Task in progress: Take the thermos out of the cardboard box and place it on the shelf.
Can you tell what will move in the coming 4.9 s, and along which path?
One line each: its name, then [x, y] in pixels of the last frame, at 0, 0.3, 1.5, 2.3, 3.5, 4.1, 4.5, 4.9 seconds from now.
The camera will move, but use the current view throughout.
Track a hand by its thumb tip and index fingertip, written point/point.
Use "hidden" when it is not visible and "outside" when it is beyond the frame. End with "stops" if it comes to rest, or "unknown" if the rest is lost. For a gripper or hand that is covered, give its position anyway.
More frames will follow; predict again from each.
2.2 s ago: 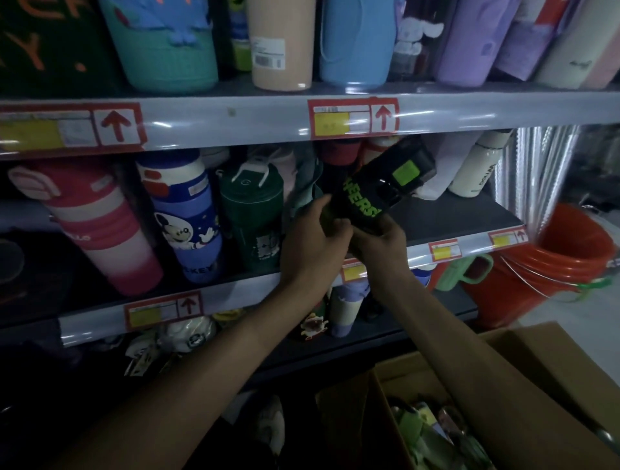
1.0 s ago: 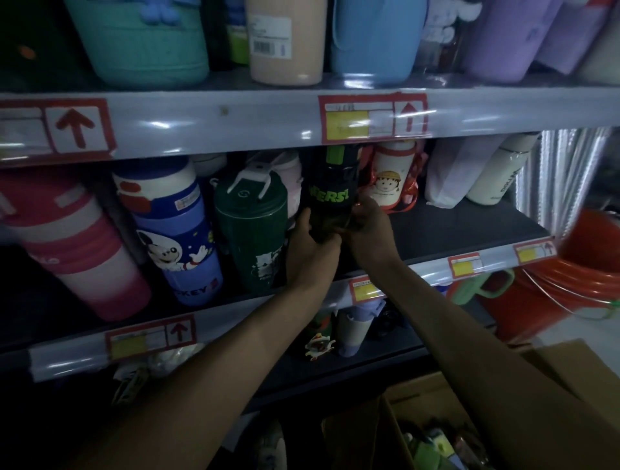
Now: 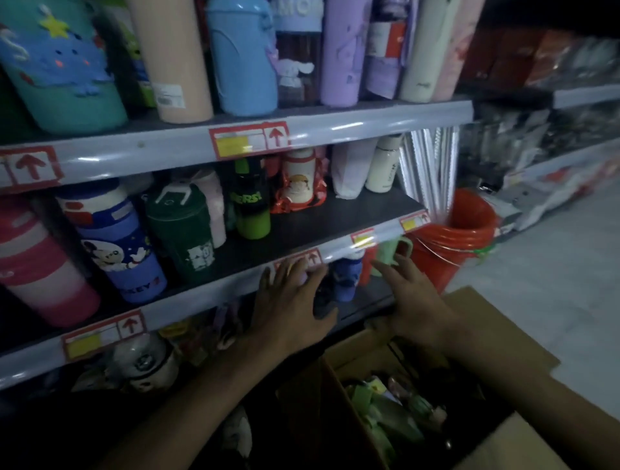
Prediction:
lavender and yellow panda thermos: [322, 254] [322, 254] [322, 254] [322, 254] [458, 402] [449, 418] [435, 388] [405, 326]
clear bottle with lime green lid: [386, 412] [386, 412] [406, 417] [419, 406] [395, 391] stops
left hand: [336, 307]/[323, 266] [381, 369]/[376, 319] [396, 426]/[413, 389] [393, 409]/[409, 388] [420, 429]/[429, 426] [394, 425]/[414, 395] [406, 404]/[414, 366] [418, 332]/[390, 296]
right hand: [365, 327]/[375, 258] [441, 404]/[430, 346] outside outside outside outside/[484, 461] [485, 463]/[463, 428] [459, 407]/[457, 365]

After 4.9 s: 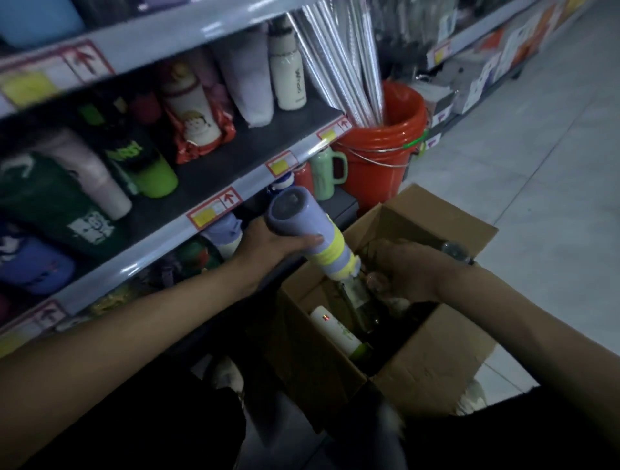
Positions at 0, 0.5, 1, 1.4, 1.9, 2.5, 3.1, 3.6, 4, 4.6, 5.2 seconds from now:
lavender and yellow panda thermos: [315, 235] [312, 203] [330, 216] [316, 218] [287, 202] [189, 206] [142, 212] [130, 160] [117, 164] stops
left hand: [321, 237]/[299, 212] [302, 218]/[289, 200] [288, 208]/[314, 224] [309, 249]/[313, 230] [286, 257]/[261, 212] [173, 224]/[205, 225] [100, 236]/[129, 242] [121, 212]/[104, 188] [138, 206]/[135, 196] [136, 201]/[125, 184] [163, 229]/[139, 200]
right hand: [375, 292]/[376, 257] [355, 187]/[336, 221] [346, 200]/[339, 198] [346, 212]/[321, 197] [312, 216]/[301, 197] [223, 227]/[213, 225] [158, 244]/[162, 225] [141, 204]/[158, 168] [139, 196]/[148, 162] [126, 192]/[141, 158] [178, 209]/[179, 166]

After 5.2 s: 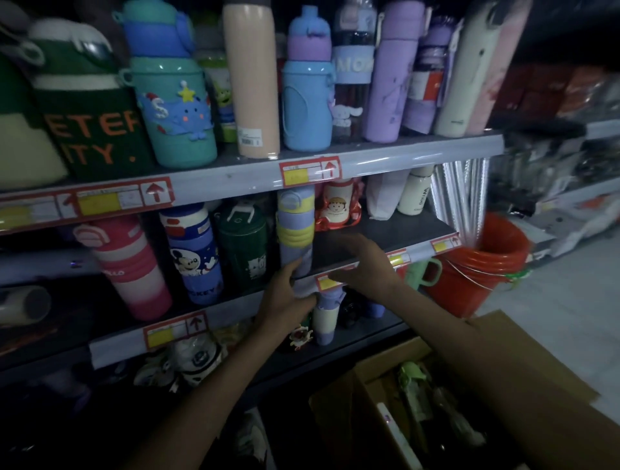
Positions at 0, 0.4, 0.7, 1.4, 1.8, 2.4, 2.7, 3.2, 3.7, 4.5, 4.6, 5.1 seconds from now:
clear bottle with mint lid: [553, 406] [553, 406] [553, 406] [553, 406] [553, 406] [565, 418] [528, 413] [496, 346] [484, 315] [488, 317] [486, 308] [453, 282]
left hand: [322, 291]/[306, 260] [383, 333]/[369, 297] [418, 390]/[411, 355] [437, 446]/[430, 415] [463, 437]/[472, 411] [563, 440]/[563, 402] [522, 419]/[521, 390] [479, 334]/[462, 316] [447, 313]/[438, 305] [466, 322]/[467, 332] [464, 326]/[462, 319] [435, 305]/[436, 294]
right hand: [332, 276]/[340, 243] [416, 343]/[415, 287] [470, 396]/[465, 342] outside outside/[513, 469] outside outside [497, 449]/[488, 414] [496, 315]/[476, 329] [501, 318]/[476, 305] [499, 323]/[479, 302] [460, 310]/[448, 284]

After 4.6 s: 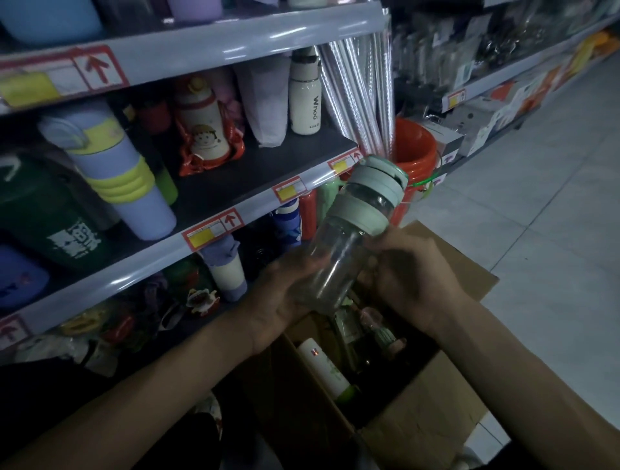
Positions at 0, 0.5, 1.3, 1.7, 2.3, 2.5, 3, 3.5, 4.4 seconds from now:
clear bottle with mint lid: [351, 233] [296, 210] [242, 168] [209, 136] [189, 136] stops
left hand: [328, 260]/[337, 249] [281, 245]/[291, 228] [229, 222]/[226, 206] [203, 184]/[199, 166] [198, 181]/[183, 154] [197, 185]/[189, 160] [210, 196]/[192, 169] [250, 240]/[231, 198] [323, 370]/[330, 339]
right hand: [366, 247]/[351, 225] [315, 243]/[307, 211] [244, 223]/[258, 183] [213, 184]/[237, 149] [176, 152]/[206, 129] [179, 152]/[207, 130] [224, 184]/[235, 158] [276, 254]/[282, 200] [394, 405]/[379, 354]

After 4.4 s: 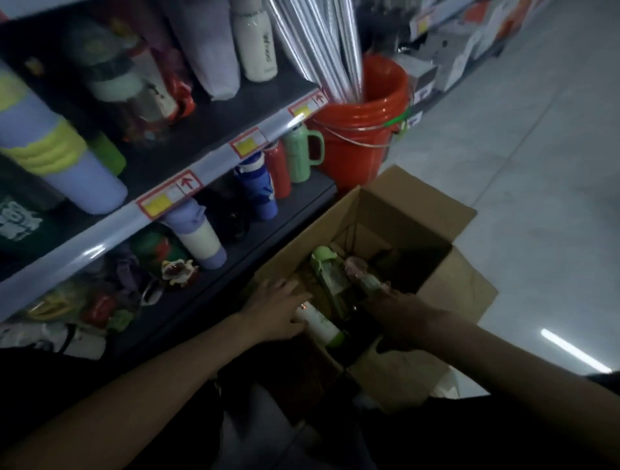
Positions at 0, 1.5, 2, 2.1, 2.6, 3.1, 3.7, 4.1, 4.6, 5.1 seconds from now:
white cartoon thermos with green lid: [320, 325] [332, 293] [279, 265] [272, 262] [268, 246] [253, 241] [258, 234] [234, 233] [216, 208] [205, 130]
left hand: [307, 321]/[312, 291] [316, 303]/[332, 267] [277, 267]/[270, 238] [264, 252]/[259, 231] [234, 223]/[246, 227] [225, 201]/[251, 220] [223, 198]/[255, 213] [180, 183]/[236, 200] [147, 161]/[182, 163] [93, 156]/[123, 159]
right hand: [376, 342]/[359, 298] [380, 322]/[372, 302] [319, 302]/[318, 284] [313, 292]/[313, 273] [253, 246]/[259, 240] [282, 230]/[274, 227] [264, 243]/[262, 239] [236, 242]/[243, 245] [176, 257]/[191, 226] [158, 197]/[172, 153]

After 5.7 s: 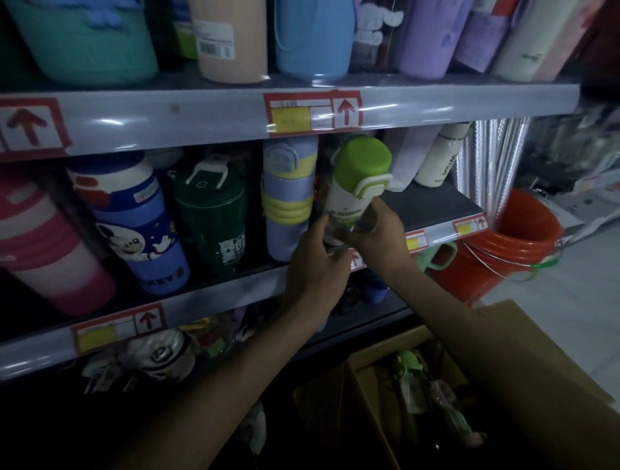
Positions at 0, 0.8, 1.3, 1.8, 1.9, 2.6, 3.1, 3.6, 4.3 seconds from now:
white cartoon thermos with green lid: [353, 192] [343, 187] [344, 189] [336, 195] stops
clear bottle with lime green lid: [414, 390] [414, 390] [414, 390] [414, 390] [414, 390] [414, 390] [414, 390] [419, 390] [445, 418]
left hand: [342, 248]/[332, 211] [338, 243]/[341, 211] [355, 241]/[350, 221] [442, 329]/[405, 279] [464, 362]/[431, 296] [432, 434]/[424, 399] [452, 432]/[421, 388] [439, 434]/[394, 395] [452, 442]/[440, 434]
right hand: [333, 231]/[353, 205] [327, 226]/[354, 211] [351, 248]/[372, 217] [446, 346]/[461, 283] [486, 385]/[491, 310] outside outside outside/[526, 469] outside/[517, 438]

